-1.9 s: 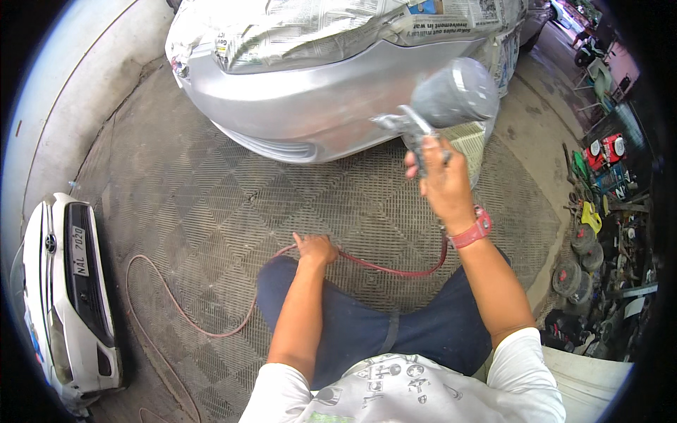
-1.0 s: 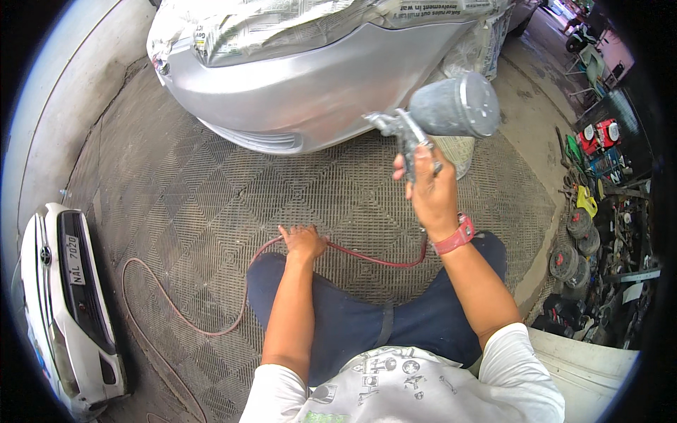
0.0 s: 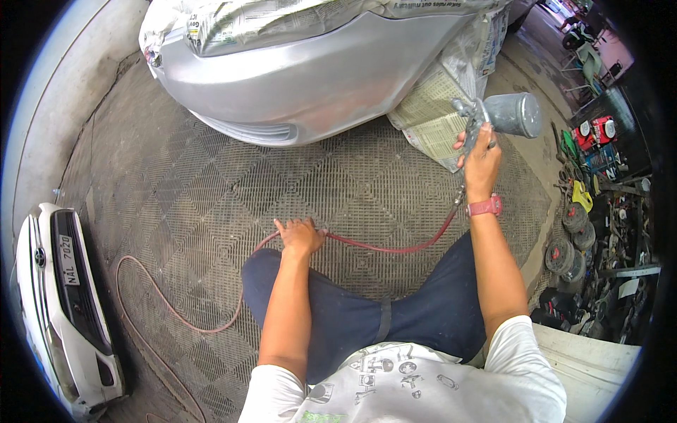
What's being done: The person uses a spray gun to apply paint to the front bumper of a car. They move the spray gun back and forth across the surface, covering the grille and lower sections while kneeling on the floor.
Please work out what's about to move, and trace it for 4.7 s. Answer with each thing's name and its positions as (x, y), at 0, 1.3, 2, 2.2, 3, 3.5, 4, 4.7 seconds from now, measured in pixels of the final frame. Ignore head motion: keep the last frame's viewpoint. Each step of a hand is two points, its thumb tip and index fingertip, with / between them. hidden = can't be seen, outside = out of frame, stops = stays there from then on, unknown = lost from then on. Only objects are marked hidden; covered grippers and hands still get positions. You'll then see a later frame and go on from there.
gray paint spray gun with cup: (489, 116) (450, 139) (416, 149) (451, 144) (373, 165) (425, 151) (338, 175) (414, 150)
red air hose: (269, 237) (263, 241) (258, 245) (258, 245) (233, 248) (228, 250) (217, 250) (286, 221)
left hand: (324, 231)/(306, 221) (321, 234)/(303, 225) (318, 237)/(299, 227) (317, 237)/(299, 228) (303, 239)/(282, 230) (289, 226)/(274, 223) (275, 226)/(259, 225) (276, 223)/(262, 219)
right hand: (481, 123)/(464, 125) (441, 152)/(427, 153) (405, 168)/(398, 155) (443, 152)/(427, 153) (364, 183)/(358, 171) (414, 161)/(401, 162) (328, 195)/(328, 179) (406, 157)/(393, 156)

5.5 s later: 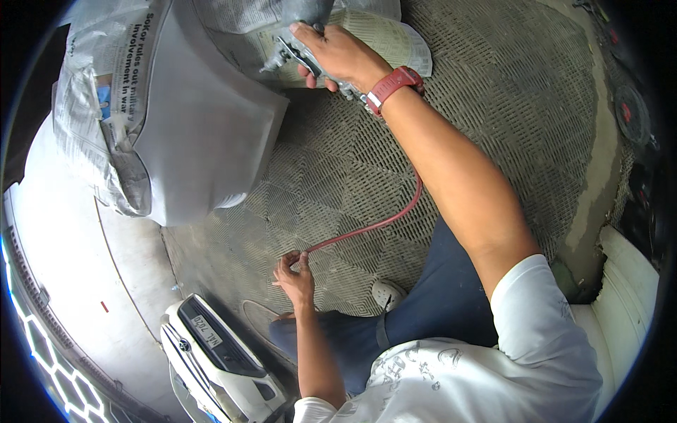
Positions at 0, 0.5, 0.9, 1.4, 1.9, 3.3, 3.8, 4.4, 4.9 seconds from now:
gray paint spray gun with cup: (299, 37) outside outside (310, 28) (332, 124) (260, 205) (292, 96) (216, 223) (267, 63)
red air hose: (317, 246) (301, 243) (303, 239) (301, 245) (298, 248) (279, 260) (284, 260) (284, 257) (288, 255)
left hand: (306, 254)/(297, 256) (289, 255)/(284, 257) (291, 248)/(288, 250) (288, 253)/(280, 254) (290, 252)/(279, 250) (307, 229)/(301, 227) (310, 226)/(306, 226) (313, 226)/(307, 224) (315, 225)/(311, 220)
right hand: (290, 29)/(299, 57) outside unknown

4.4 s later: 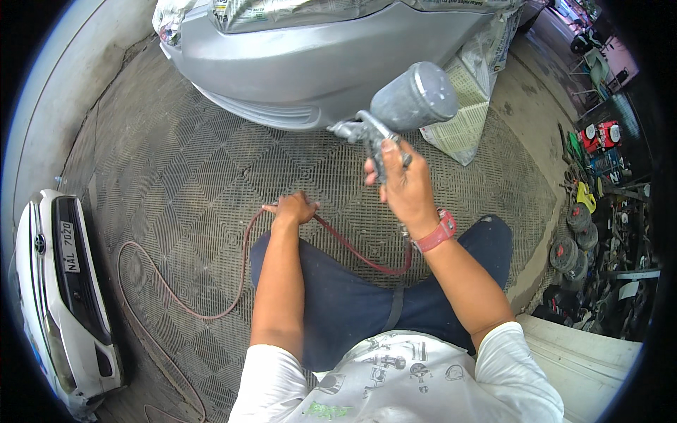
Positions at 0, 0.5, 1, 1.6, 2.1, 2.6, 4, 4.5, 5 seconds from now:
gray paint spray gun with cup: (387, 114) (513, 105) (457, 95) (514, 77) (546, 57) (423, 18) (219, 21) (327, 70) (171, 76)
red air hose: (256, 217) (269, 217) (267, 216) (272, 218) (279, 220) (231, 271) (127, 318) (136, 304) (114, 298)
left hand: (319, 205)/(304, 202) (331, 204)/(317, 199) (330, 203)/(315, 198) (331, 203)/(316, 198) (332, 203)/(319, 199) (291, 244)/(272, 235) (115, 325)/(115, 323) (119, 308)/(124, 304) (101, 301)/(105, 301)
right hand: (387, 141)/(372, 139) (512, 108)/(492, 116) (457, 112)/(437, 120) (517, 85)/(494, 93) (544, 59)/(522, 68) (425, 34)/(400, 41) (189, 37)/(201, 63) (278, 86)/(294, 116) (145, 99)/(168, 90)

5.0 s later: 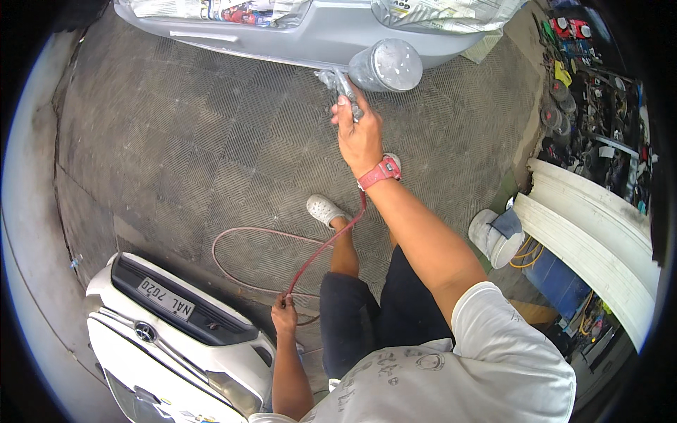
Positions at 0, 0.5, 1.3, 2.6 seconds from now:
gray paint spray gun with cup: (362, 74) (491, 126) (371, 98) (411, 108)
red air hose: (295, 280) (309, 262) (303, 275) (312, 255)
left hand: (289, 294)/(286, 292) (305, 274)/(300, 270) (301, 288)/(296, 283) (318, 269)/(304, 257)
right hand: (344, 101)/(349, 83) (469, 124)/(465, 123) (351, 120)/(357, 103) (394, 120)/(397, 109)

